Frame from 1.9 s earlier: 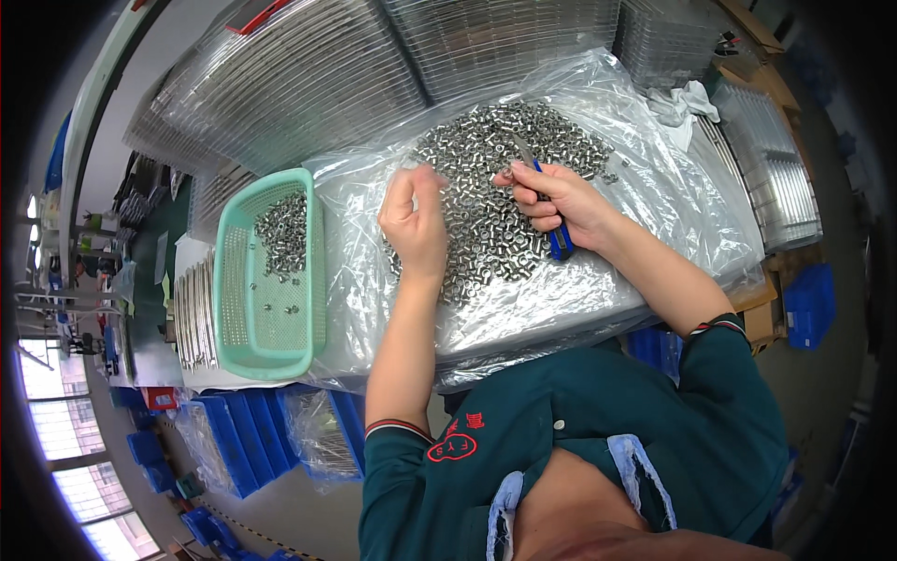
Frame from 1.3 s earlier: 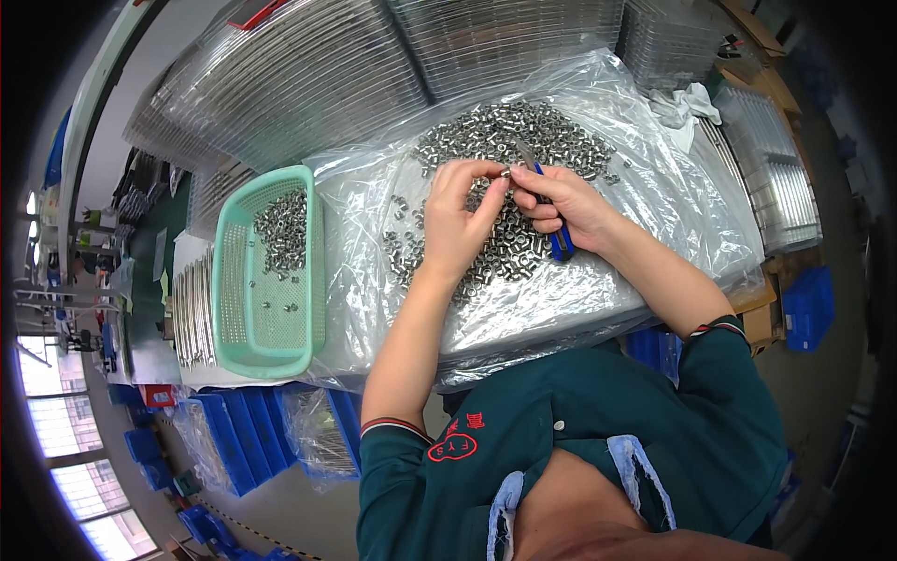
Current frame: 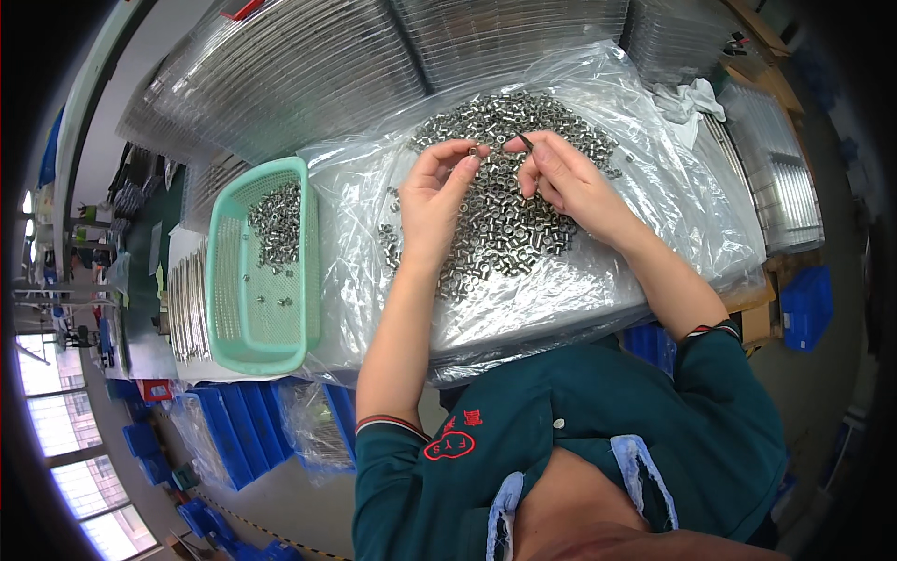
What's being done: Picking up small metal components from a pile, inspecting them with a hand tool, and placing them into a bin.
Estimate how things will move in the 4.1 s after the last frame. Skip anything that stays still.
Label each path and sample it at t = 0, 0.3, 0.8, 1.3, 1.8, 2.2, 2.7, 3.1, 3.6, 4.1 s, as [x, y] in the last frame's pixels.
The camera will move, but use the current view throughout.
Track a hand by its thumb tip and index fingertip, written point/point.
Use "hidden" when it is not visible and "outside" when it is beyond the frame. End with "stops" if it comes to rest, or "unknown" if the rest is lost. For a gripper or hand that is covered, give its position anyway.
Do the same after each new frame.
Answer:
blue-handled hand tool: [533, 150] [545, 177] [532, 169] [535, 156] [551, 196] stops
small metal component: [475, 150] [480, 153] [489, 155] [478, 155] [501, 170] [503, 170] hidden hidden hidden hidden
small metal component: hidden hidden hidden hidden hidden hidden hidden [405, 141] [473, 144] [504, 168]
left hand: [476, 160]/[476, 146] [477, 161]/[477, 144] [480, 163]/[481, 150] [470, 162]/[476, 145] [504, 183]/[494, 144] [452, 159]/[466, 159] [385, 150]/[390, 134] [397, 146]/[391, 139] [470, 154]/[466, 142] [504, 169]/[496, 155]
right hand: [530, 153]/[507, 161] [519, 175]/[517, 158] [523, 173]/[520, 152] [530, 154]/[513, 144] [515, 164]/[514, 181] [517, 165]/[499, 176] [521, 159]/[506, 172] [524, 154]/[510, 166] [518, 162]/[502, 172] [518, 161]/[512, 176]

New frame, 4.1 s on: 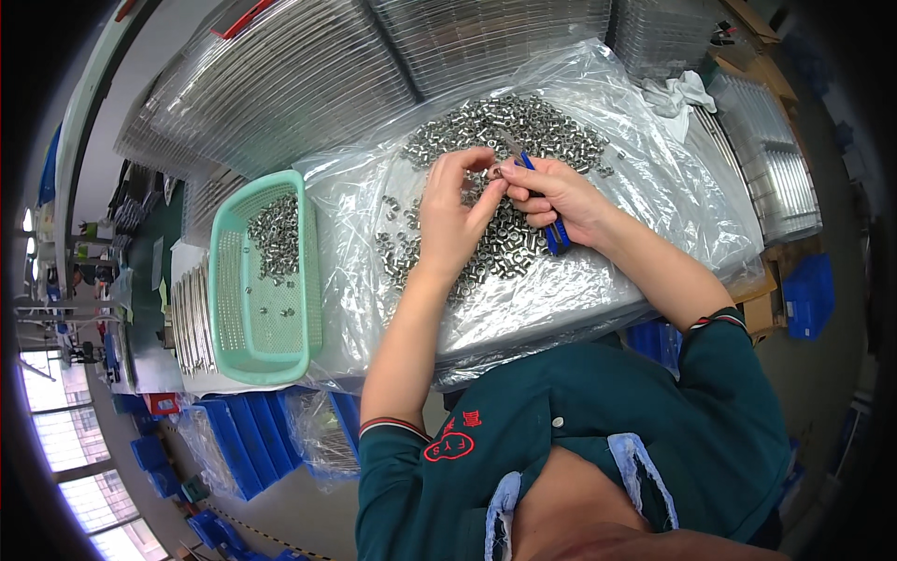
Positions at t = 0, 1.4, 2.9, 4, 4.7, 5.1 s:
small metal component: hidden hidden hidden [478, 167] [504, 168] [501, 173]
left hand: [494, 173]/[486, 159] [494, 180]/[491, 159] [387, 194]/[383, 192] [478, 177]/[467, 150] [456, 182]/[450, 169] [493, 182]/[485, 164]

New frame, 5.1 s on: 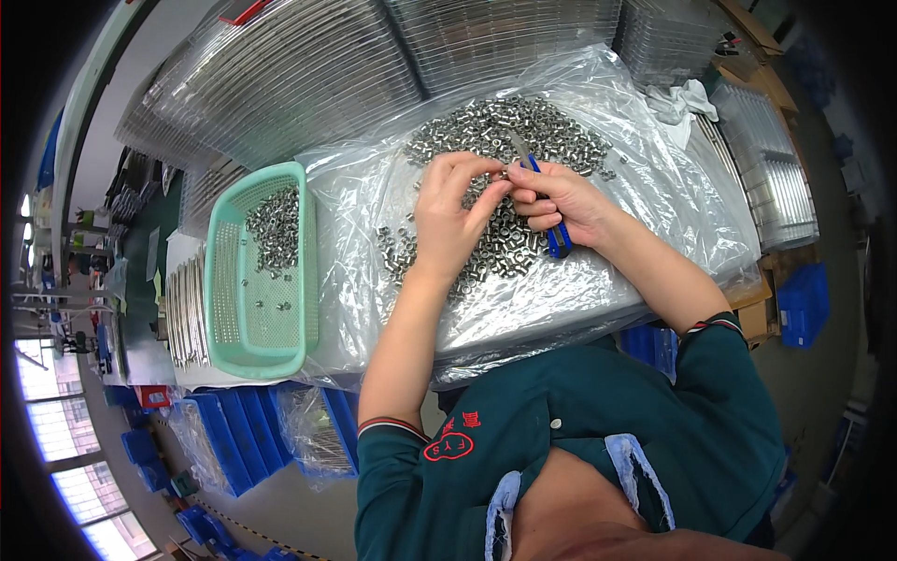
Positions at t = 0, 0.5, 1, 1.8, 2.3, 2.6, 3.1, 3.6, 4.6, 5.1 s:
blue-handled hand tool: [542, 195] [543, 195] [543, 194] [527, 173] [524, 167] [548, 157] [550, 192] [545, 193] stops
small metal component: [506, 173] [502, 172] [503, 167] [474, 157] [477, 159] [472, 161] [469, 161] [499, 167] [504, 178] [505, 173]
left hand: [497, 181]/[490, 163] [497, 180]/[493, 166] [496, 178]/[495, 157] [473, 165]/[469, 150] [474, 167]/[472, 156] [463, 164]/[470, 156] [453, 159]/[471, 154] [485, 175]/[476, 146] [503, 186]/[498, 163] [500, 181]/[490, 161]
right hand: [515, 165]/[514, 182] [513, 166]/[518, 181] [514, 165]/[509, 182] [514, 177]/[506, 159] [518, 174]/[511, 154] [525, 159]/[517, 140] [527, 149]/[507, 173] [515, 160]/[512, 184] [512, 167]/[512, 187] [514, 164]/[495, 183]

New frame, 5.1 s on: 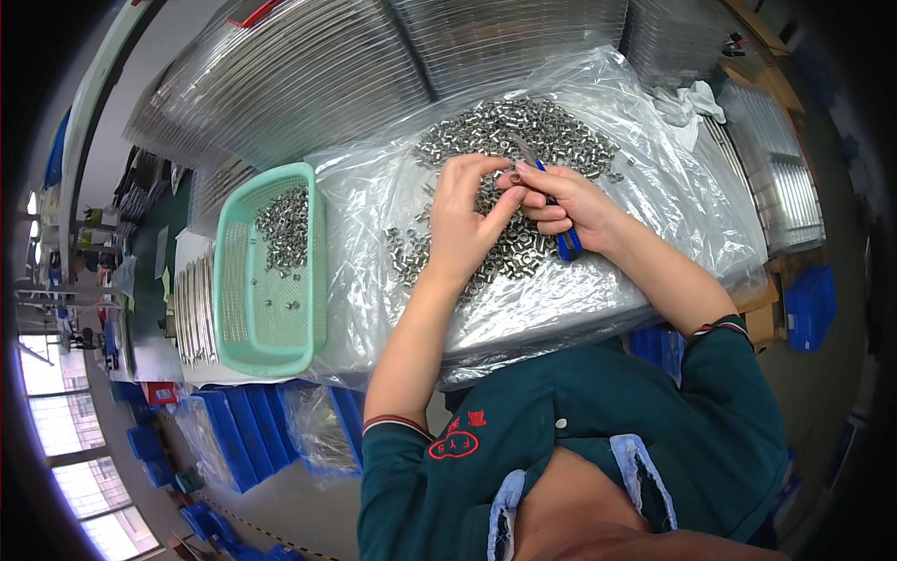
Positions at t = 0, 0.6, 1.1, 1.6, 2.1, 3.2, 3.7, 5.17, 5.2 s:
small metal component: hidden hidden [432, 187] [504, 172] [516, 170] [512, 175] [510, 173] hidden hidden
left hand: [508, 184]/[498, 163] [344, 155]/[345, 143] [424, 190]/[424, 181] [499, 183]/[501, 166] [483, 171]/[482, 158] [511, 184]/[506, 168] [504, 181]/[500, 160] [296, 184]/[310, 164] [318, 170]/[332, 153]
right hand: [522, 166]/[504, 185] [530, 158]/[507, 176] [531, 156]/[522, 178] [518, 172]/[520, 187] [523, 162]/[509, 183] [522, 170]/[527, 185] [523, 172]/[510, 171] stops

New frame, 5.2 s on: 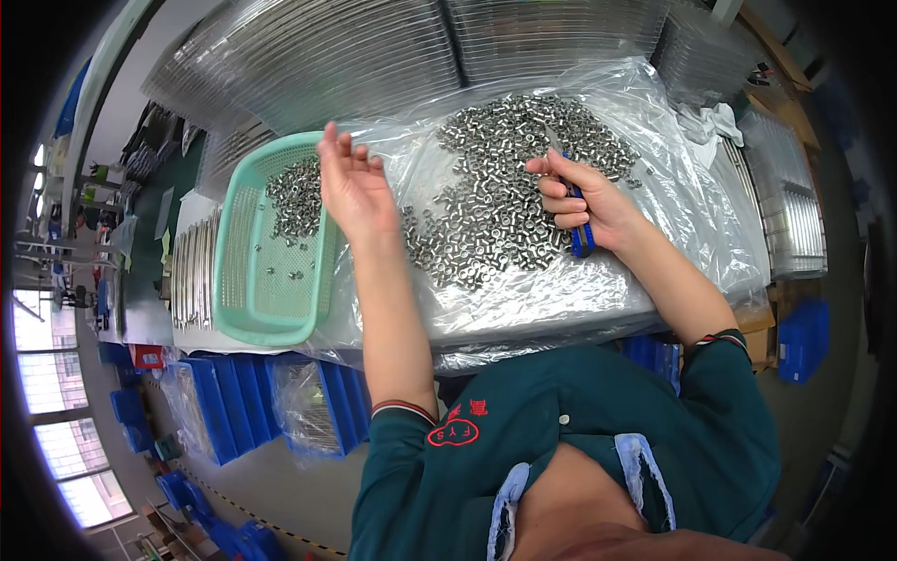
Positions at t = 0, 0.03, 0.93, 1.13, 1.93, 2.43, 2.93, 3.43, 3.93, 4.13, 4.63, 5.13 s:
left hand: [316, 152]/[332, 134] [340, 140]/[356, 125] [524, 172]/[530, 162] [529, 174]/[535, 163] [501, 154]/[501, 149] [530, 177]/[531, 159] [527, 175]/[531, 157] [527, 175]/[530, 157] [536, 182]/[531, 162] [535, 181]/[531, 162] [351, 135]/[367, 122] [458, 165]/[453, 155]
right hand: [552, 153]/[529, 169] [552, 153]/[529, 169] [542, 166]/[541, 182] [543, 166]/[551, 183] [545, 157]/[525, 176] [545, 165]/[547, 179] [544, 165]/[549, 181] [546, 165]/[540, 169] [546, 163]/[546, 180] [544, 163]/[541, 179] [547, 160]/[522, 172] [552, 155]/[538, 173]

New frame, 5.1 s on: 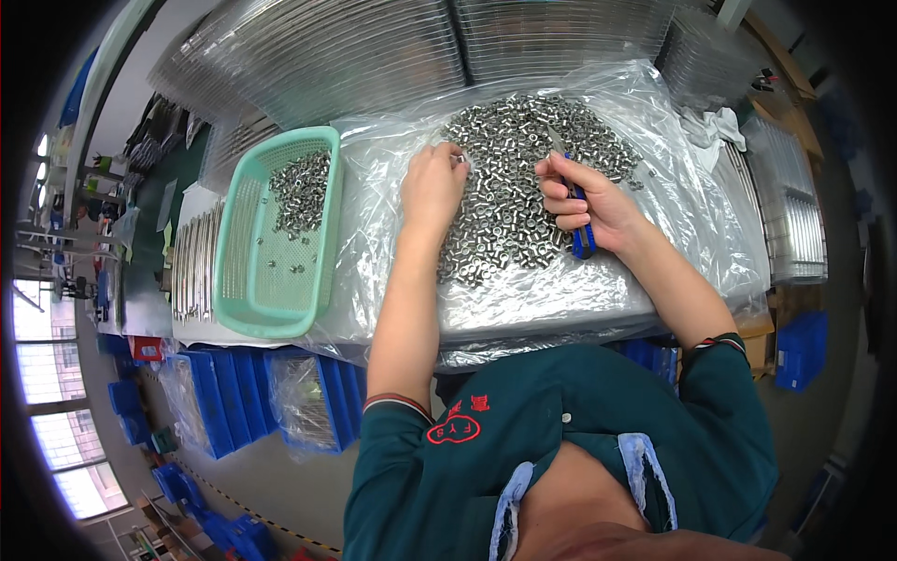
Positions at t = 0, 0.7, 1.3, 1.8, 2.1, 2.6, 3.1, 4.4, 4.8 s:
small metal component: [460, 158] [515, 157] [537, 168] [537, 169] [538, 167] [537, 165] [537, 164] hidden hidden
small metal component: hidden hidden hidden hidden hidden hidden hidden [462, 155] [507, 148]
left hand: [463, 162]/[458, 152] [511, 165]/[513, 153] [531, 174]/[533, 161] [490, 143]/[498, 148] [530, 175]/[529, 161] [529, 174]/[531, 159] [532, 172]/[530, 158] [460, 160]/[459, 151] [502, 155]/[501, 146]
right hand: [557, 155]/[542, 172] [543, 167]/[535, 180] [547, 164]/[548, 179] stops

